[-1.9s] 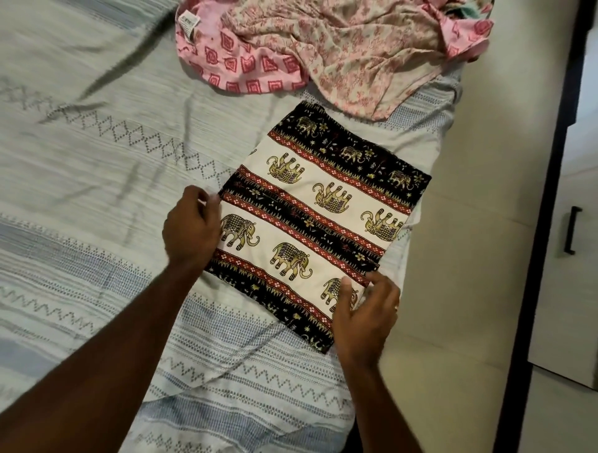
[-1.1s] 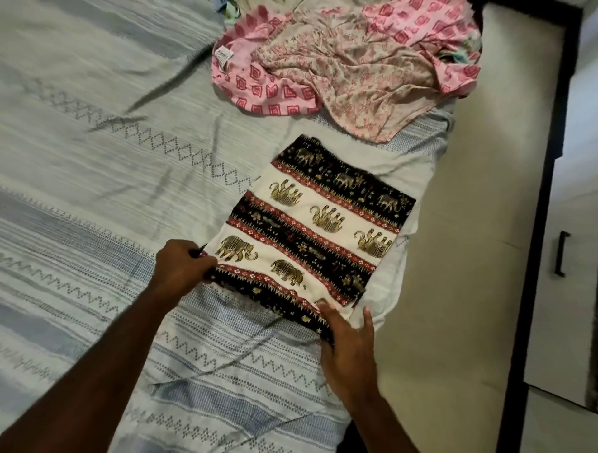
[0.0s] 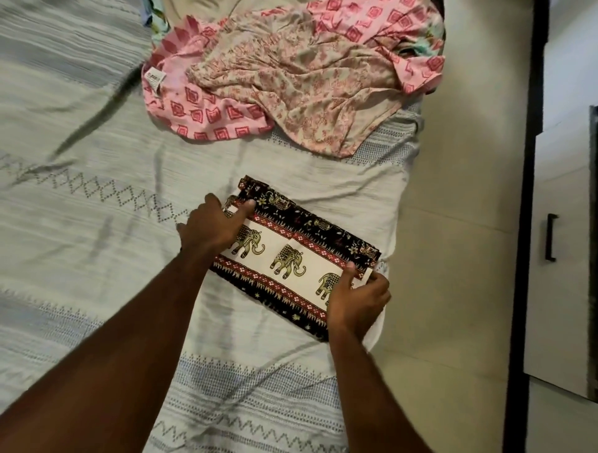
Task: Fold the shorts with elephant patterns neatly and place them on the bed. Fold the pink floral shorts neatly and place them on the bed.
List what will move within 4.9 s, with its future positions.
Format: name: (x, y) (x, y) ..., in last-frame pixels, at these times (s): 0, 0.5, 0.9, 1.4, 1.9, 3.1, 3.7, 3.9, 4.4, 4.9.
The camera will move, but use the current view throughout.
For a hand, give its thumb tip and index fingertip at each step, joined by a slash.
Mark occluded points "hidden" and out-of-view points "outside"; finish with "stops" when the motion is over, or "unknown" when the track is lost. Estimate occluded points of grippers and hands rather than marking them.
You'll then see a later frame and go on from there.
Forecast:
elephant-patterned shorts: (293, 261) (275, 270) (180, 262) (28, 221) outside (8, 196) stops
pink floral shorts: (313, 79) (313, 79) (313, 79) (313, 79) (313, 79) (313, 79) (320, 96) (316, 97) (313, 106) (325, 109)
left hand: (253, 200)/(218, 210) (203, 233)/(202, 238) (56, 287)/(61, 280) outside outside (144, 135)/(134, 136) (226, 107)/(222, 112) (234, 75)/(252, 91) (305, 68)/(288, 77) (290, 47)/(293, 46)
right hand: (354, 263)/(373, 274) (341, 253)/(347, 266) (205, 210)/(217, 213) outside/(9, 128) outside (194, 95)/(187, 82) (255, 73)/(250, 73) (286, 102)/(286, 95) (359, 135)/(367, 124) (338, 156)/(352, 163)

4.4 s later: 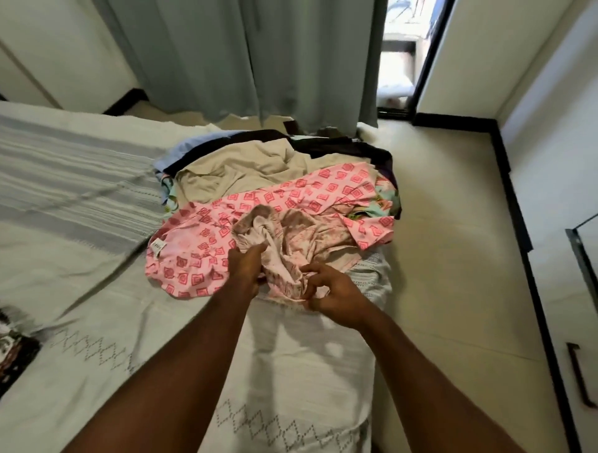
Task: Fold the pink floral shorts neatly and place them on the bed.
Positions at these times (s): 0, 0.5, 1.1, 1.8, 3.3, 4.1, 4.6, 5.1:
pink floral shorts: (297, 248) (309, 247) (327, 235) (306, 235) (303, 279) (301, 296) (285, 295) (280, 285)
left hand: (268, 245)/(257, 248) (250, 238)/(254, 235) (12, 204)/outside outside (161, 410)/(160, 402) (183, 446)/(170, 437) (232, 449)/(235, 448) (152, 401)/(157, 414)
right hand: (308, 306)/(309, 302) (294, 321)/(310, 324) (289, 433)/(285, 385) (374, 401)/(328, 427) (324, 452)/(320, 435) outside (231, 443)/(233, 411) (167, 423)/(166, 381)

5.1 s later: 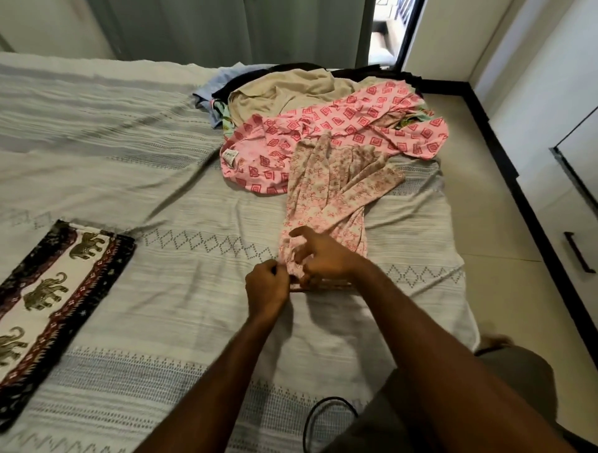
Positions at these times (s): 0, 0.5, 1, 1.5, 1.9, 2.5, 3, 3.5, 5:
pink floral shorts: (329, 205) (329, 217) (341, 251) (339, 255) (338, 251) (332, 246) (336, 238) (334, 254) (339, 241)
left hand: (282, 260)/(286, 274) (289, 279)/(283, 286) (325, 269)/(297, 276) (342, 183)/(322, 180) (290, 183)/(297, 185) (303, 143)/(324, 151) (318, 147)/(325, 157) (306, 190)/(284, 193) (313, 305)/(313, 300)
right hand: (307, 268)/(293, 240) (341, 274)/(365, 256) (373, 283)/(390, 284) (380, 192)/(395, 199) (413, 193)/(410, 194) (302, 138)/(304, 137) (334, 172)/(334, 165) (358, 192)/(382, 196) (379, 322)/(363, 297)

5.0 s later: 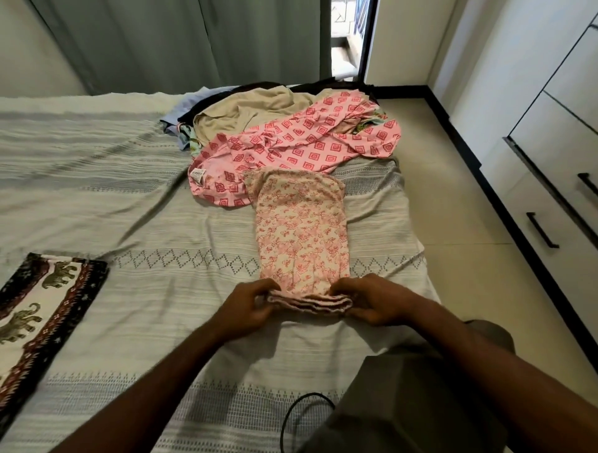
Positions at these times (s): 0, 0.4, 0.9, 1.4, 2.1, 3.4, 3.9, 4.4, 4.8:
pink floral shorts: (301, 241) (300, 229) (301, 228) (301, 227) (300, 221) (302, 233) (300, 233) (271, 219) (153, 247)
left hand: (280, 304)/(281, 300) (266, 248)/(271, 254) (265, 243)/(260, 241) (268, 237)/(263, 224) (266, 261)/(279, 241) (254, 202)/(255, 212) (275, 196)/(255, 220) (228, 195)/(231, 198) (61, 258)/(60, 250)
right hand: (346, 313)/(330, 292) (334, 249)/(332, 239) (329, 243)/(334, 238) (331, 239)/(337, 230) (339, 260)/(327, 243) (339, 203)/(347, 209) (322, 199)/(342, 216) (276, 184)/(284, 186) (136, 235)/(138, 216)

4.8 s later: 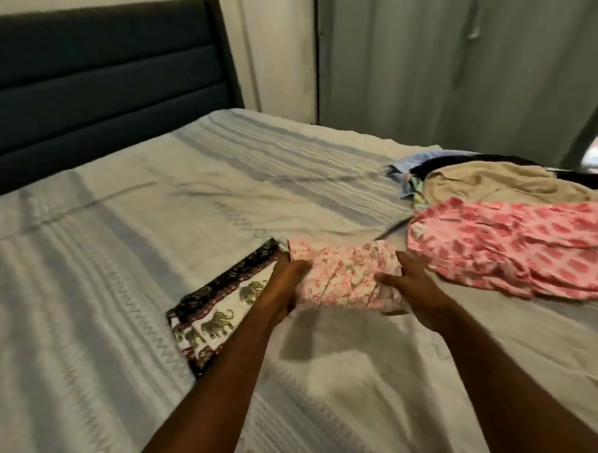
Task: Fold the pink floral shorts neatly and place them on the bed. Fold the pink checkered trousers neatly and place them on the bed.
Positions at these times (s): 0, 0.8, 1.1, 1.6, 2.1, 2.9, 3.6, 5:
pink floral shorts: (344, 276) (255, 287) (233, 291) stops
pink checkered trousers: (514, 245) (514, 245) (514, 245) (514, 245) (555, 251) outside outside outside
left hand: (312, 266)/(311, 257) (233, 287)/(209, 280) (367, 256)/(358, 252) (458, 276)/(445, 243) (519, 338)/(538, 345) outside outside outside
right hand: (374, 276)/(378, 257) (300, 274)/(302, 262) (388, 278)/(389, 270) (488, 296)/(481, 284) (513, 297)/(546, 283) outside outside unknown

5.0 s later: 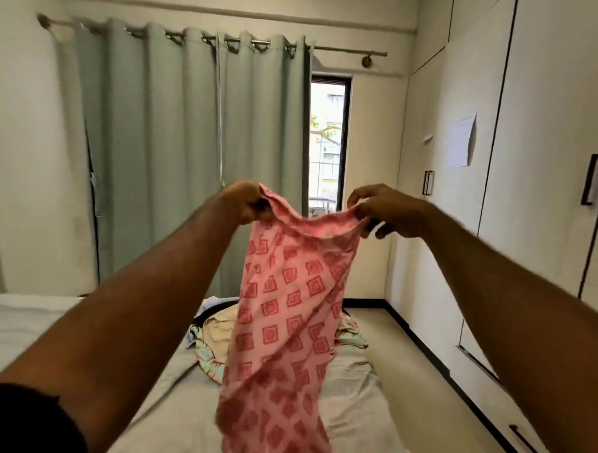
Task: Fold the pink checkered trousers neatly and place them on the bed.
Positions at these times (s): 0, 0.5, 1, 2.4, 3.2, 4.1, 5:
pink checkered trousers: (285, 322) (315, 342) (308, 337) (304, 358) (303, 381) (313, 419) (315, 436)
left hand: (260, 203)/(274, 201) (283, 225)/(271, 222) (264, 227)/(265, 230) (251, 389)/(260, 385) (265, 446)/(265, 429) outside outside
right hand: (353, 213)/(353, 215) (403, 253)/(404, 258) (385, 240)/(386, 243) (353, 406)/(338, 405) outside/(339, 438) outside outside

